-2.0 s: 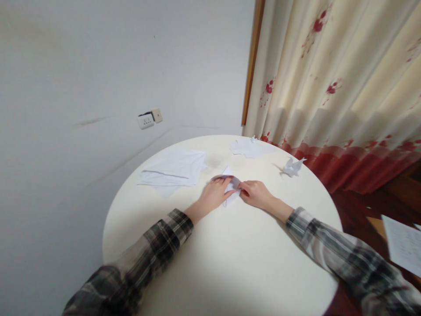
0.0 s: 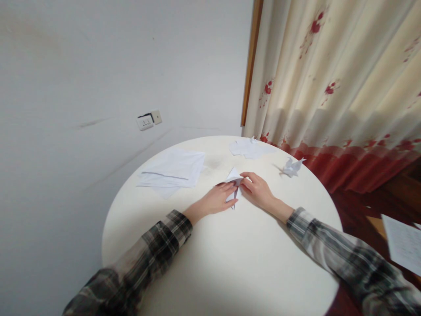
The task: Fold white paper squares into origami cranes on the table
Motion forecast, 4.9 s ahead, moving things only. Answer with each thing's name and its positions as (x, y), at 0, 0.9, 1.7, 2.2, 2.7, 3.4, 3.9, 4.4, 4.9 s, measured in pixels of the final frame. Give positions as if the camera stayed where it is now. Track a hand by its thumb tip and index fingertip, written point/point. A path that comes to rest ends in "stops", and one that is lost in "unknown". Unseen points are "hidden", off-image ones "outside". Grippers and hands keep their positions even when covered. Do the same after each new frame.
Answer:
right hand: (243, 186)/(240, 185) (243, 185)/(240, 185) (245, 198)/(235, 197) (245, 193)/(239, 194) (246, 193)/(239, 193) (245, 195)/(237, 194) (239, 200)/(237, 200) (237, 202)/(237, 200) (236, 198)/(235, 196)

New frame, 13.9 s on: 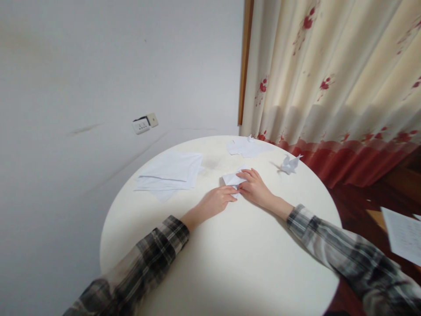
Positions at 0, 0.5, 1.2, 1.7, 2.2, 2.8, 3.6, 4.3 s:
left hand: (228, 197)/(237, 202) (229, 197)/(236, 200) (229, 198)/(237, 201) (231, 199)/(240, 195) (231, 199)/(238, 198) (232, 200)/(239, 202) (239, 191)/(237, 189) (235, 191)/(234, 191)
right hand: (239, 190)/(239, 190) (239, 190)/(239, 190) (239, 190)/(238, 190) (239, 190)/(238, 189) (248, 184)/(244, 171) (238, 193)/(238, 172) (233, 197)/(234, 174) (234, 199)/(234, 174)

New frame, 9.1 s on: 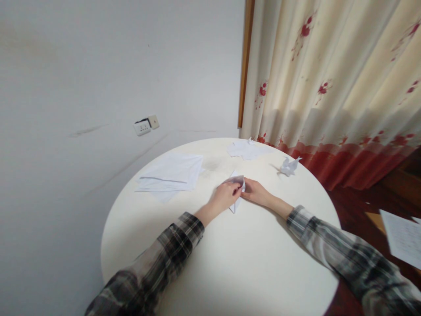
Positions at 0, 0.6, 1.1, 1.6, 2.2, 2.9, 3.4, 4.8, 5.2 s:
left hand: (240, 189)/(240, 191) (238, 187)/(238, 190) (237, 187)/(236, 191) (236, 190)/(236, 192) (235, 190)/(236, 189) (235, 190)/(236, 190) (235, 187)/(235, 189) (235, 181)/(234, 189) (238, 184)/(237, 186)

